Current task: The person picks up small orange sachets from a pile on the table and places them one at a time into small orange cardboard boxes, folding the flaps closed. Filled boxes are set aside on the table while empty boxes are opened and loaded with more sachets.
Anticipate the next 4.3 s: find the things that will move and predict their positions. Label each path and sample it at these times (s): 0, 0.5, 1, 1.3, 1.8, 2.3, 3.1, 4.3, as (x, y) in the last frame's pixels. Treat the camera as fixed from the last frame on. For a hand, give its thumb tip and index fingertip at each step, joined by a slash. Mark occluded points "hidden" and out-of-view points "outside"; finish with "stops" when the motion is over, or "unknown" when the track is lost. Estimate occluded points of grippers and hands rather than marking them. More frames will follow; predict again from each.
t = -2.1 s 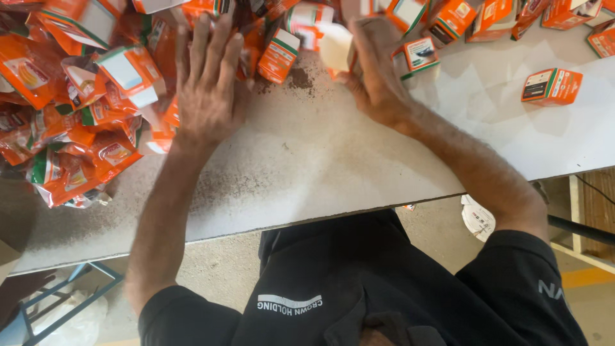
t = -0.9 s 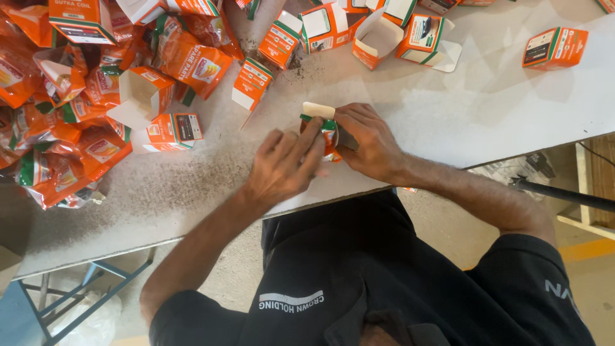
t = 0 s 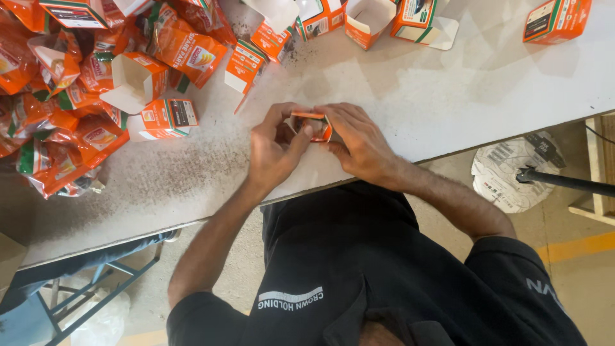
small orange cardboard box: (244, 66) (244, 66) (244, 66) (244, 66) (244, 66) (285, 106) (321, 136) (316, 129)
orange and green sachet: hidden hidden hidden hidden hidden hidden (324, 160) (314, 130)
left hand: (309, 127)/(302, 109) (303, 143)/(314, 114) (320, 138)/(322, 121) (318, 144)/(315, 134) (308, 154)/(314, 139) (281, 114)/(273, 86) (322, 170)/(313, 169) (300, 132)/(312, 119)
right hand: (327, 146)/(322, 108) (332, 146)/(319, 118) (330, 139)/(330, 120) (325, 142)/(331, 117) (320, 152)/(319, 116) (325, 140)/(315, 119) (327, 144)/(326, 117) (325, 145)/(322, 123)

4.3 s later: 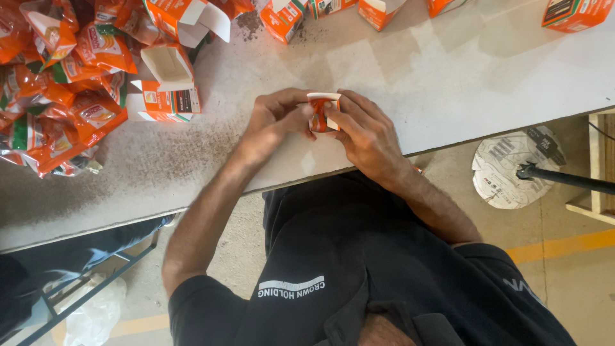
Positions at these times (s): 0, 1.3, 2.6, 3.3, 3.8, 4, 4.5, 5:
small orange cardboard box: (324, 112) (518, 9) hidden hidden hidden hidden hidden hidden
small orange cardboard box: hidden hidden (341, 121) (325, 106) (325, 107) (325, 109) (332, 117) (333, 116)
orange and green sachet: hidden hidden (334, 126) (323, 109) (322, 111) (327, 111) hidden hidden
left hand: (307, 117)/(319, 103) (340, 109)/(345, 87) (333, 136)/(337, 132) (324, 101)/(322, 97) (306, 107)/(318, 99) (318, 104)/(324, 93) (326, 124)/(325, 118) (328, 129)/(326, 123)
right hand: (331, 131)/(329, 108) (429, 63)/(494, 20) (331, 133)/(363, 69) (328, 132)/(354, 80) (334, 132)/(328, 103) (336, 132)/(333, 112) (341, 129)/(353, 105) (336, 129)/(347, 104)

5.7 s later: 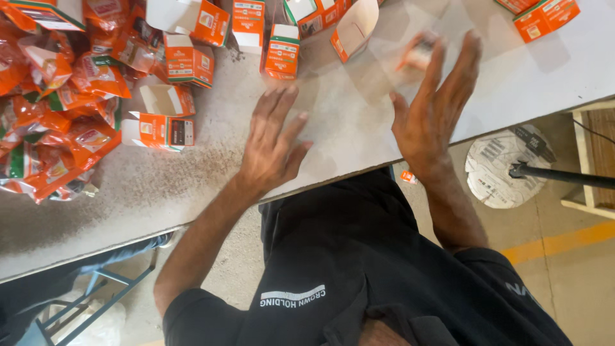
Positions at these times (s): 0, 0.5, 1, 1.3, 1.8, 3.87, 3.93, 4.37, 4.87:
small orange cardboard box: (355, 31) (341, 60) (321, 101) (323, 114) (310, 106) hidden hidden hidden hidden
small orange cardboard box: (315, 13) (315, 13) (315, 13) (315, 13) (315, 13) (323, 31) (344, 62) (341, 74) (337, 91)
small orange cardboard box: (283, 52) (283, 52) (283, 52) (283, 52) (283, 52) (271, 24) (296, 19) (302, 25) (302, 25)
orange and green sachet: hidden hidden hidden (323, 106) (312, 111) hidden hidden hidden hidden
left hand: (316, 142)/(314, 115) (222, 5)/outside unknown
right hand: (376, 96)/(413, 49) (338, 91)/(359, 44) (327, 124)/(335, 87) (326, 132)/(325, 98) (322, 132)/(325, 94) (361, 96)/(382, 46) (350, 95)/(367, 46) (338, 102)/(348, 62) (329, 125)/(340, 89)

